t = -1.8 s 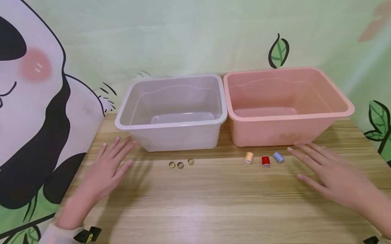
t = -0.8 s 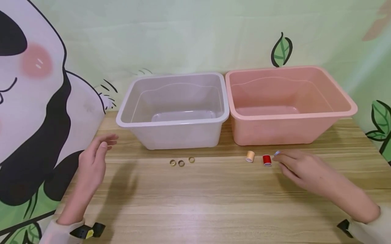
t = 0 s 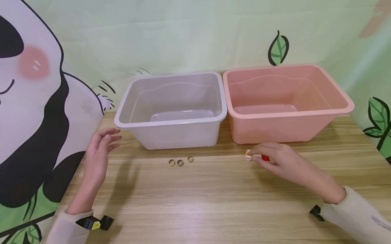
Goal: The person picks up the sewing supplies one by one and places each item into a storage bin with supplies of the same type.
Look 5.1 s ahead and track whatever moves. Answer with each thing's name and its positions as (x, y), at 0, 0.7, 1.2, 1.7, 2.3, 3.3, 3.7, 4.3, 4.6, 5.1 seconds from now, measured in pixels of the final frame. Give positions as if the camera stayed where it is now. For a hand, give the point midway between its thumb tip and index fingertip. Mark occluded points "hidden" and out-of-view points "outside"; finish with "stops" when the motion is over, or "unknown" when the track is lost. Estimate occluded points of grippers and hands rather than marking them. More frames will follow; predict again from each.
left hand: (118, 130) (119, 128) (119, 119) (123, 117) stops
right hand: (245, 155) (233, 151) (223, 151) (216, 149) (206, 151) (196, 155) (193, 153) (191, 156) stops

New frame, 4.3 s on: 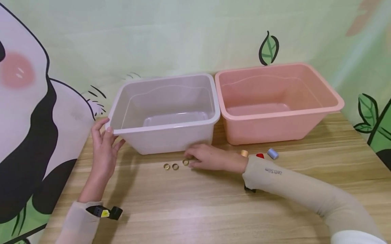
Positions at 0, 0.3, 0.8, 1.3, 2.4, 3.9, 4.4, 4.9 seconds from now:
brass thimble ring: (185, 162) (185, 162) (185, 162) (185, 162) (189, 161) (194, 154) (194, 155) (196, 151)
right hand: (185, 159) (185, 159) (185, 160) (184, 159) (187, 160) (193, 153) stops

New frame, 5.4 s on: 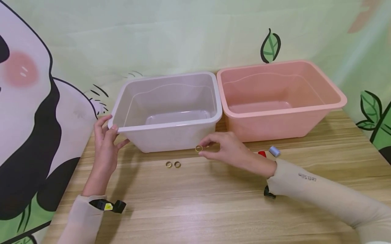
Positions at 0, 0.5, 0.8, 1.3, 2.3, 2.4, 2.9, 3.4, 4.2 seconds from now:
brass thimble ring: (199, 148) (197, 149) (196, 146) (196, 141) (199, 126) (198, 124) (197, 116) (193, 106) (184, 85)
right hand: (197, 148) (196, 149) (195, 147) (196, 142) (198, 129) (197, 127) (196, 119) (194, 111) (184, 91)

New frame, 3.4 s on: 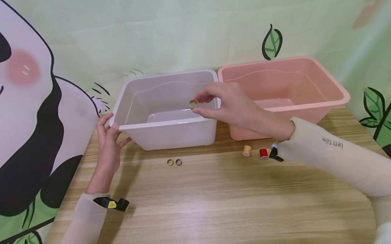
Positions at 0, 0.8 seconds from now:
brass thimble ring: (194, 104) (184, 82)
right hand: (194, 108) (184, 88)

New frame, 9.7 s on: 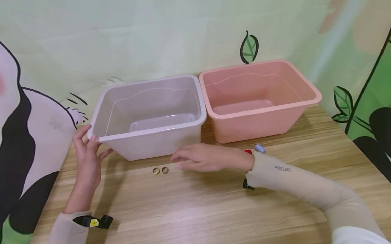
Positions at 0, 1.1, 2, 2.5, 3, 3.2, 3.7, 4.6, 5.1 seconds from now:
brass thimble ring: (165, 170) (165, 170) (165, 170) (165, 170) (165, 170) (164, 170) (165, 170) (162, 164) (164, 162)
right hand: (174, 161) (171, 166) (166, 167) (166, 168) (166, 168) (165, 168) (165, 168) (163, 162) (164, 160)

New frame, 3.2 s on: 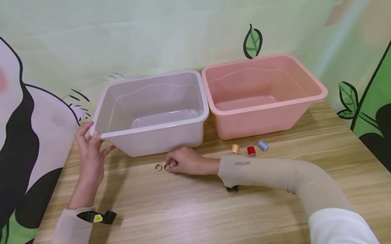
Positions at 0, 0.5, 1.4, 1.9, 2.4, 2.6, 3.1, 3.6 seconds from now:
brass thimble ring: (167, 167) (167, 167) (164, 161) (166, 159) (170, 155) (172, 153) (174, 150) (175, 150)
right hand: (168, 165) (168, 165) (165, 159) (167, 157) (171, 154) (172, 153) (174, 150) (174, 150)

